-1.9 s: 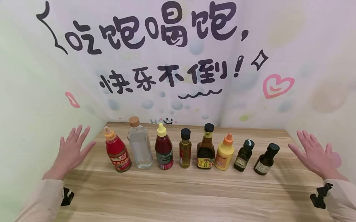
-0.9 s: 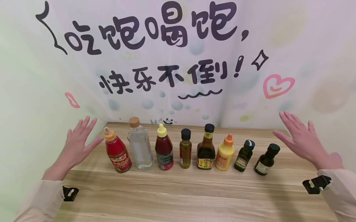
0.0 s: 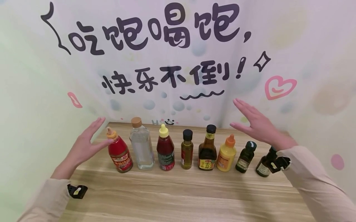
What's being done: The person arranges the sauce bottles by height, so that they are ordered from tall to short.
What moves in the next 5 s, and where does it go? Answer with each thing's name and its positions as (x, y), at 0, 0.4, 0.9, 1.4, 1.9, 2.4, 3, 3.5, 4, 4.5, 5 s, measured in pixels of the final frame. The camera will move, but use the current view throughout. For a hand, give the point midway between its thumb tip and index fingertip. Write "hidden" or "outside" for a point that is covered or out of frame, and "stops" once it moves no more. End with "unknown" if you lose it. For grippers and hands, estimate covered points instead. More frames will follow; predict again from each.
left hand: (109, 128) (110, 128) (112, 128) (114, 129) (115, 129) (117, 131) (118, 133) stops
right hand: (231, 113) (215, 112) (187, 115) (163, 115) (148, 118) (140, 114) (131, 119) (132, 122) stops

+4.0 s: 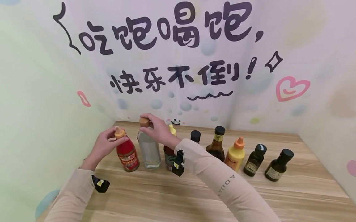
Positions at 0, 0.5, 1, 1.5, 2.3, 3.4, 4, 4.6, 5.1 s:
clear bottle with brown cap: (149, 146) (149, 146) (149, 146) (149, 146) (148, 145) (142, 125) (141, 128) stops
right hand: (140, 122) (140, 123) (140, 123) (140, 123) (139, 122) (133, 103) (132, 105) stops

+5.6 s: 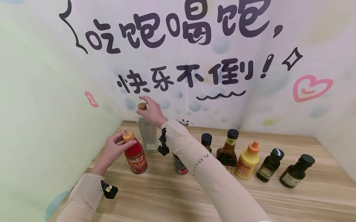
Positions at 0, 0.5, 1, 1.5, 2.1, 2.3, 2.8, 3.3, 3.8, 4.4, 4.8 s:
right hand: (137, 103) (135, 99) (146, 106) (167, 110) (193, 105) (199, 106) (204, 113) (200, 127) (200, 137) (201, 139) unknown

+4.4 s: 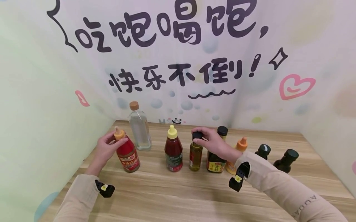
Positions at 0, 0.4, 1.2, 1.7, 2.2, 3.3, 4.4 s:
red ketchup bottle with orange cap: (127, 152) (127, 152) (140, 142) (149, 136) (156, 134) (160, 133) (160, 133)
left hand: (124, 135) (124, 134) (141, 123) (150, 118) (157, 116) (162, 116) (160, 117)

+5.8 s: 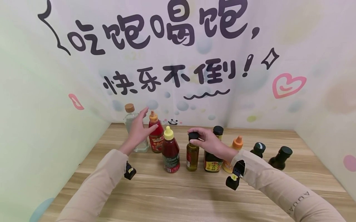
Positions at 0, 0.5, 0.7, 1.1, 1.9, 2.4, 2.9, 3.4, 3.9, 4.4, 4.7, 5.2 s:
left hand: (152, 116) (155, 117) (161, 121) (169, 126) (174, 134) stops

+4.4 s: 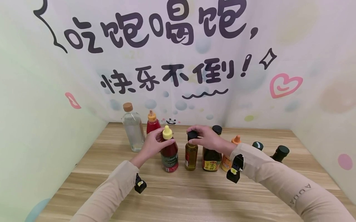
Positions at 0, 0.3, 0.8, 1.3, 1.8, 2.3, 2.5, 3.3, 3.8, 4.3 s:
dark red sauce bottle with yellow cap: (169, 151) (169, 151) (169, 151) (169, 151) (170, 142) (172, 137) stops
left hand: (172, 134) (172, 134) (172, 134) (172, 134) (173, 125) (176, 119) stops

